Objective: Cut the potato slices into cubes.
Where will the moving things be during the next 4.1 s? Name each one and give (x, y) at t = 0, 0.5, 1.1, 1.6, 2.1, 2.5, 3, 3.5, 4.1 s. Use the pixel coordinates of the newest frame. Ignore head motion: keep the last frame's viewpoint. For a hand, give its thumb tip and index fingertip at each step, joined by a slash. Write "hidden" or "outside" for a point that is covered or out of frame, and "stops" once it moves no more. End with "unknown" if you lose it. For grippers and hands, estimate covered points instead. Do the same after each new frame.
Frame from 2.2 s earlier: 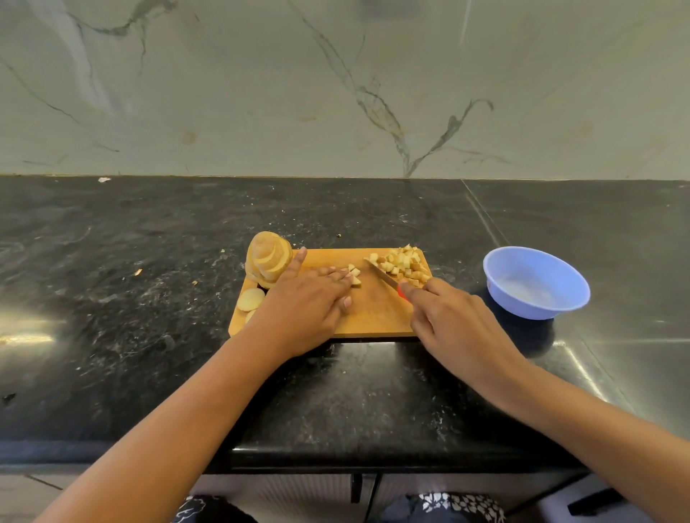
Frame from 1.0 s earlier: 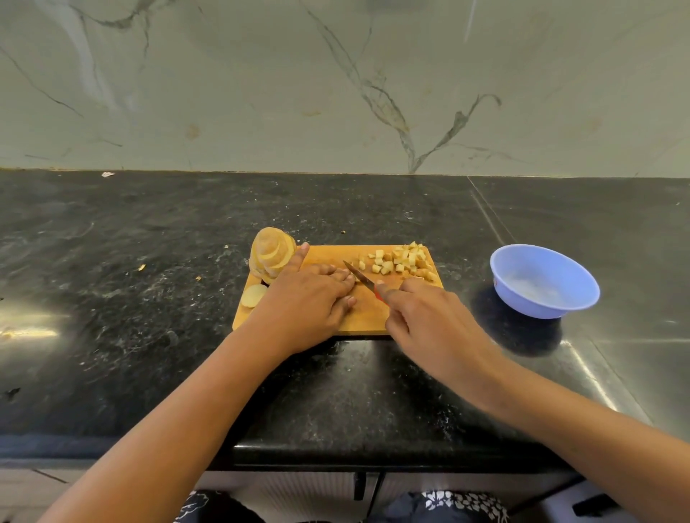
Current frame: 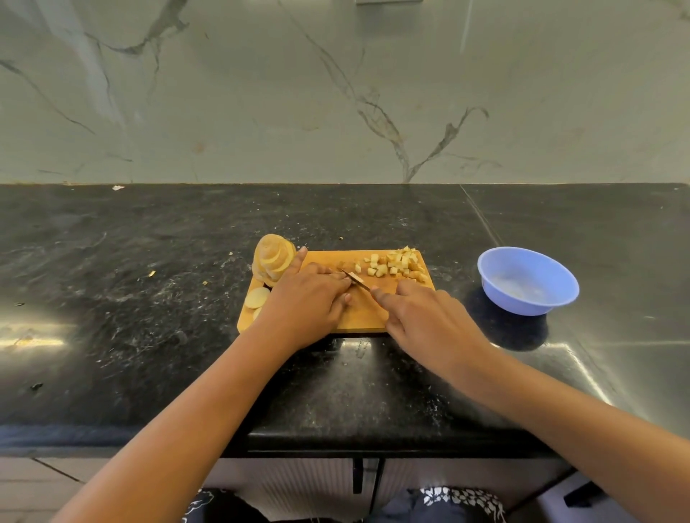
red-handled knife: (369, 289) (413, 286) (402, 293) (438, 295) (400, 282) (434, 300) (434, 308) (423, 305) (444, 305)
left hand: (352, 290)/(355, 273) (361, 290)/(369, 273) (352, 275)/(357, 248) (370, 272)/(382, 246) (349, 263)/(360, 239) (371, 270)/(366, 254) (368, 283)/(370, 267) (370, 281)/(375, 262) (372, 273)/(385, 252)
right hand: (381, 299)/(362, 262) (444, 348)/(426, 302) (413, 315)/(401, 268) (458, 338)/(444, 300) (413, 302)/(398, 261) (456, 345)/(442, 304) (461, 352)/(444, 313) (447, 336)/(433, 307) (475, 335)/(452, 309)

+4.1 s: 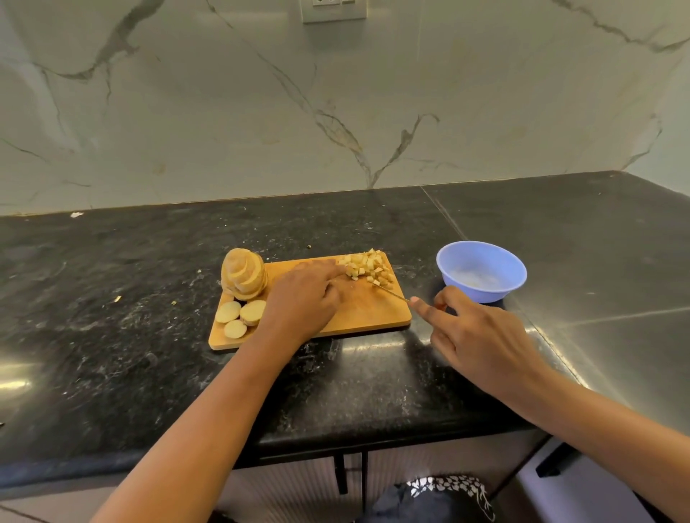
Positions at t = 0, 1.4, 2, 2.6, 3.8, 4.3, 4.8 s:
red-handled knife: (405, 300) (340, 299) (365, 280) (369, 281) (355, 313) (340, 298) (336, 303)
small round potato slice: (235, 329) (229, 331) (255, 334) (323, 287) (328, 289) stops
left hand: (338, 276)/(349, 256) (243, 341)/(226, 324) (282, 326)/(276, 320) (327, 292)/(332, 282) (321, 308)/(326, 283) stops
right hand: (434, 325)/(414, 303) (362, 312)/(343, 294) (386, 292)/(373, 268) (387, 286)/(369, 264) (365, 324)/(343, 296) (356, 313)/(338, 285) (342, 314)/(326, 281)

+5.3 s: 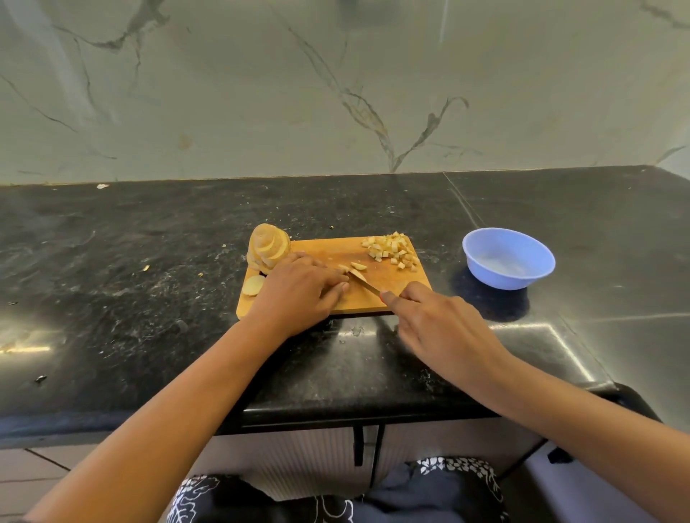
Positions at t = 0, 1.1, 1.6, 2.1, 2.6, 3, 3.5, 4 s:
red-handled knife: (378, 292) (437, 303) (437, 289) (435, 289) (432, 286) (401, 280) stops
left hand: (349, 283)/(351, 275) (350, 275)/(356, 263) (341, 268)/(347, 251) (352, 268)/(359, 250) (355, 268)/(368, 263) (346, 272)/(348, 242) (345, 255)/(347, 252) (358, 262)/(359, 250)
right hand: (389, 308)/(371, 271) (471, 320)/(440, 301) (467, 309)/(441, 286) (463, 306)/(437, 284) (457, 303)/(435, 282) (419, 293)/(400, 270) stops

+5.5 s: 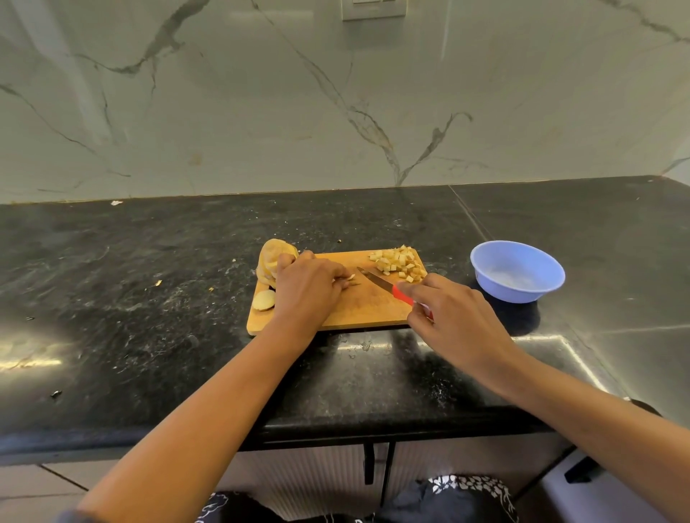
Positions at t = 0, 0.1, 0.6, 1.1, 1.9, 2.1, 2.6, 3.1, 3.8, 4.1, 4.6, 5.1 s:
red-handled knife: (394, 290) (393, 289) (382, 295) (366, 295) (406, 288) (414, 290) (407, 295) (447, 295) (440, 309) (446, 307) (410, 302) (378, 289)
small round potato slice: (350, 278) (351, 278) (350, 280) (352, 279) (369, 277) (370, 279) hidden hidden hidden hidden hidden hidden
left hand: (347, 268)/(349, 259) (349, 267)/(349, 259) (349, 271)/(347, 268) (349, 271)/(347, 266) (361, 291)/(372, 268) (358, 282)/(365, 245) (358, 291)/(361, 281) (392, 296)/(395, 276) (406, 315)/(410, 270) (380, 275)/(375, 256) (230, 281)/(228, 262) (300, 313)/(292, 298)
right hand: (407, 301)/(389, 272) (406, 302)/(389, 272) (395, 307)/(376, 278) (371, 310)/(358, 274) (430, 348)/(415, 303) (437, 344)/(423, 304) (429, 345)/(416, 304) (479, 333)/(461, 301) (477, 335)/(452, 312) (485, 334)/(454, 308) (441, 327)/(418, 299) (401, 310)/(382, 287)

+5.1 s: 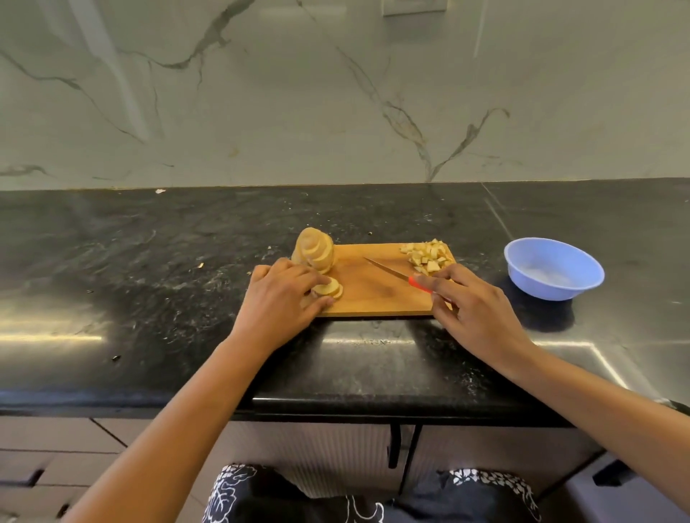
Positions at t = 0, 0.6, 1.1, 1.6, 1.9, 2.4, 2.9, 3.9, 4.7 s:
red-handled knife: (410, 279) (409, 282) (410, 281) (411, 280) (412, 279) (425, 274) (441, 263) (422, 276) (432, 292)
thick round potato slice: (326, 286) (328, 282) (327, 283) (322, 284) (324, 281) (333, 271) (383, 275) (387, 269) (387, 270)
left hand: (334, 298)/(326, 284) (323, 288)/(324, 286) (316, 292)/(322, 286) (306, 291)/(315, 282) (308, 294)/(326, 273) (327, 274)/(333, 264) (373, 285)/(376, 279) (387, 298)/(394, 269) (391, 301)/(395, 268)
right hand: (432, 300)/(414, 277) (432, 302)/(415, 278) (430, 303)/(414, 277) (433, 302)/(417, 277) (433, 302)/(418, 276) (445, 293)/(430, 268) (459, 274)/(445, 252) (439, 287)/(420, 262) (446, 299)/(422, 277)

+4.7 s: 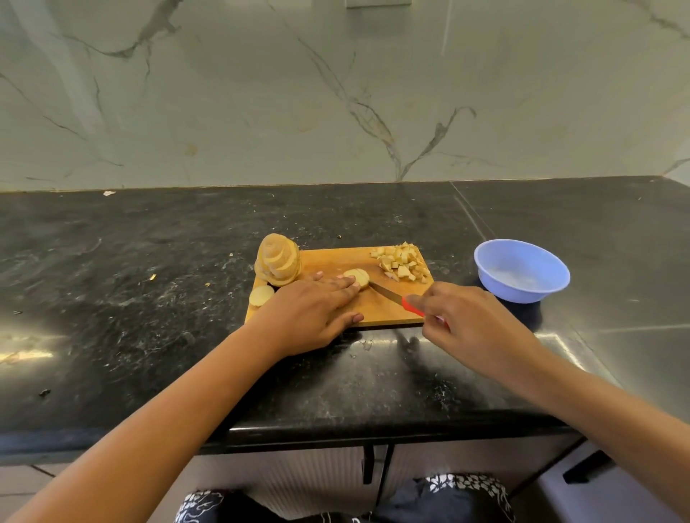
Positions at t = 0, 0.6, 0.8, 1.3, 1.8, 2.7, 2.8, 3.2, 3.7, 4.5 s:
red-handled knife: (402, 301) (396, 280) (389, 279) (374, 283) (412, 309) (375, 285) (374, 285) (369, 291) (396, 294) (368, 295)
left hand: (359, 312)/(364, 275) (352, 308)/(358, 276) (354, 310)/(359, 278) (352, 308)/(359, 277) (352, 303)/(357, 279) (351, 306)/(353, 282) (349, 305)/(354, 282) stops
right hand: (417, 309)/(392, 285) (416, 284)/(391, 265) (406, 284)/(385, 263) (385, 290)/(364, 269) (428, 314)/(398, 290) (387, 288)/(364, 264) (386, 289)/(363, 266) (377, 304)/(359, 271) (415, 310)/(388, 283) (374, 312)/(359, 277)

